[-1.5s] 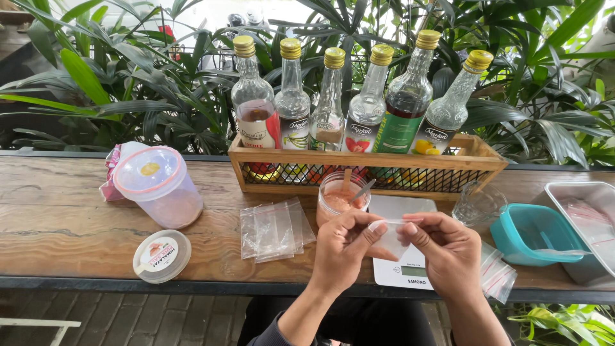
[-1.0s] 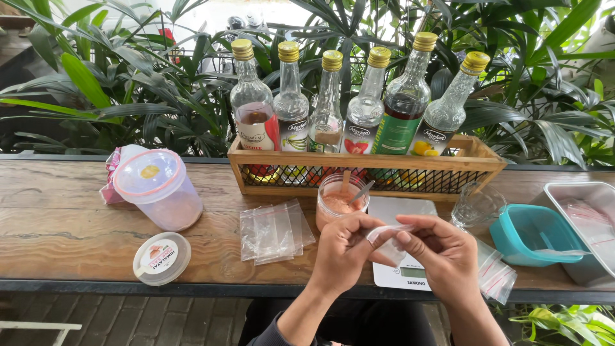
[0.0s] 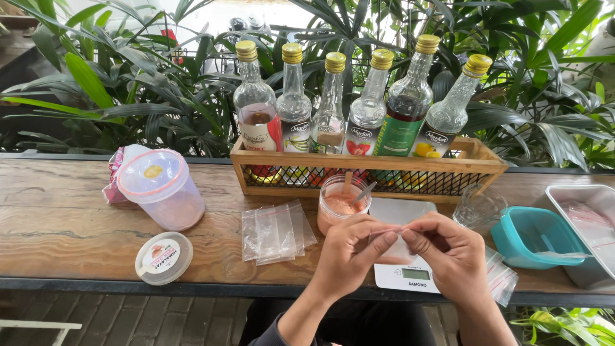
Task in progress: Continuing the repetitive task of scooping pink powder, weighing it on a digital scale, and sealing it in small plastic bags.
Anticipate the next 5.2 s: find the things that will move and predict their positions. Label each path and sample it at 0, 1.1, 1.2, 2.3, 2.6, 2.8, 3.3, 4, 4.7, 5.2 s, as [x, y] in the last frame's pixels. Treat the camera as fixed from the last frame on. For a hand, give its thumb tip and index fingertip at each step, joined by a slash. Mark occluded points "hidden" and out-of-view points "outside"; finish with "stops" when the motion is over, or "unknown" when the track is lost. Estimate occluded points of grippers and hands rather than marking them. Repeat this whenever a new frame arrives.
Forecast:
small clear zip bag: [395, 248] [392, 250] [390, 249] [390, 250] [391, 245] [389, 239] [393, 243] [388, 194] [358, 183] [352, 176]
left hand: [395, 237]/[401, 227] [391, 254]/[374, 235] [393, 250]/[390, 242] [385, 244]/[388, 244] [397, 254]/[391, 227] [386, 240]/[384, 223] [396, 243]/[378, 228] [363, 192]/[363, 195] [351, 190]/[348, 175] [340, 191]/[337, 179]
right hand: [405, 236]/[406, 236] [402, 235]/[403, 225] [402, 229]/[404, 221] [405, 236]/[395, 246] [401, 233]/[388, 231] [395, 239]/[382, 229] [406, 220]/[396, 200] [394, 212]/[394, 207] [376, 186]/[380, 184] [370, 184]/[373, 160]

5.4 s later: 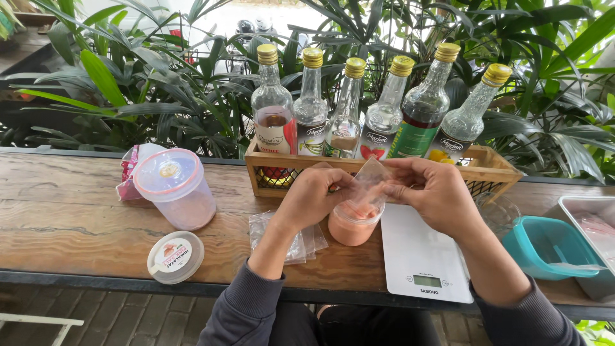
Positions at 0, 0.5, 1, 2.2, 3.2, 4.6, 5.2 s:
small clear zip bag: [365, 182] [367, 186] [364, 189] [365, 194] [364, 194] [283, 237] [281, 236]
left hand: [356, 196]/[356, 188] [358, 193]/[356, 186] [359, 195]/[355, 185] [357, 197]/[357, 184] [357, 197]/[355, 185] [269, 222]/[269, 221] [286, 249]/[278, 232]
right hand: [379, 191]/[383, 165] [387, 186]/[391, 183] [371, 193]/[373, 192] [369, 201]/[365, 193] [374, 195]/[377, 199] [292, 249]/[297, 247] [293, 251]/[295, 248]

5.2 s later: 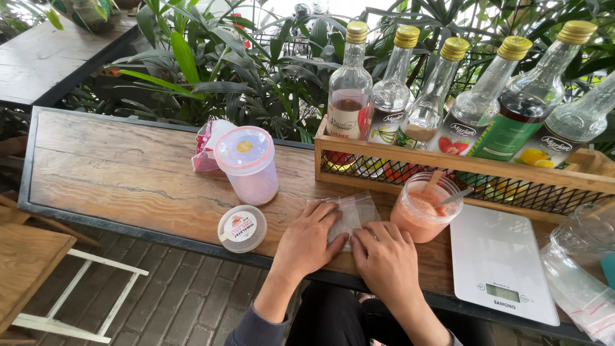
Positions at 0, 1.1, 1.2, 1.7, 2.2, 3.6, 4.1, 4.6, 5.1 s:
small clear zip bag: outside outside outside outside outside [518, 255] [497, 243] stops
left hand: [347, 235]/[339, 216] [452, 274]/[441, 272] [485, 282]/[472, 278] [612, 305]/[605, 291] outside [497, 245]/[502, 239] [502, 276]/[492, 264] [494, 273]/[492, 265] [483, 269]/[482, 267]
right hand: [354, 238]/[356, 235] [513, 273]/[515, 262] [565, 278]/[570, 267] outside outside [517, 249]/[514, 244] [508, 230]/[508, 226] [515, 236]/[524, 219] [545, 258]/[545, 260]

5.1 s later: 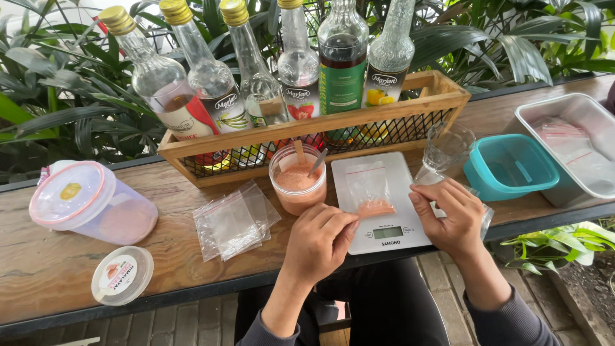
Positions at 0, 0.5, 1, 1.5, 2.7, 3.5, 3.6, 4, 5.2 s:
small clear zip bag: [369, 190] [369, 190] [370, 192] [352, 191] [334, 196] [339, 190] [334, 183] [336, 165] [293, 162]
left hand: [358, 221]/[358, 220] [356, 219]/[357, 220] [354, 219]/[355, 221] [340, 208]/[327, 192] [340, 196]/[332, 165] [342, 184]/[343, 186] [329, 167]/[330, 165] [319, 153]/[325, 149] [287, 161]/[285, 143]
right hand: [410, 189]/[409, 191] [396, 181]/[396, 172] [376, 174]/[379, 168] [372, 186]/[377, 184] [345, 181]/[344, 173] [355, 149]/[351, 151] [361, 162]/[351, 141] [356, 170]/[341, 176] [322, 147]/[325, 149]

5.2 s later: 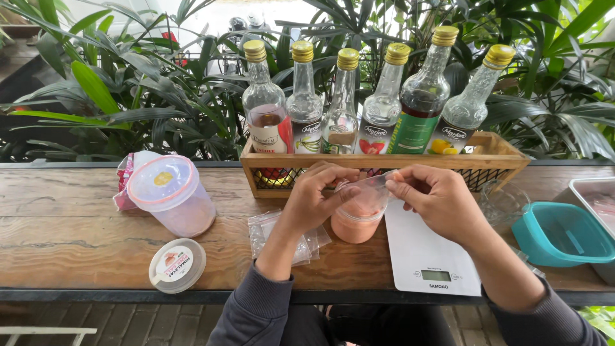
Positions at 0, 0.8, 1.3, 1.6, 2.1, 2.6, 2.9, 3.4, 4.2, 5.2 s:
small clear zip bag: [365, 192] [367, 180] [367, 186] [366, 188] [368, 181] [366, 180] [367, 189] [366, 184] [383, 179] [284, 234]
left hand: [360, 191]/[359, 174] [351, 184]/[349, 178] [352, 187]/[348, 180] [351, 189]/[348, 181] [352, 188]/[348, 181] [351, 189]/[349, 183] [352, 190]/[348, 183] [353, 190]/[349, 184] [356, 190]/[348, 163] [269, 217]/[271, 218]
right hand: [390, 184]/[391, 186] [391, 185]/[392, 170] [389, 179]/[394, 166] [390, 176]/[392, 172] [387, 177]/[393, 170] [382, 180]/[387, 177] [384, 187]/[386, 178] [380, 185]/[379, 179] [394, 192]/[397, 191] [303, 249]/[307, 235]

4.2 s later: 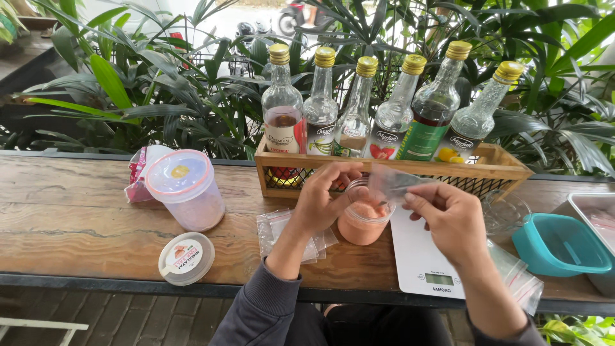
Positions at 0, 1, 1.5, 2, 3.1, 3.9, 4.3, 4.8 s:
small clear zip bag: [394, 183] [294, 231] [291, 237] [291, 236] stops
left hand: [369, 190]/[362, 165] [282, 214]/[283, 215] [280, 222]/[274, 207] [293, 250]/[290, 232] outside/[450, 305] [473, 309]/[472, 321] [336, 262]/[332, 255] [306, 260]/[304, 245]
right hand: [404, 195]/[407, 194] [313, 247]/[317, 234] [305, 254]/[306, 252] [301, 253]/[300, 250] [454, 299]/[404, 239] [528, 298]/[533, 287] [493, 291]/[487, 281] [414, 213]/[425, 182]

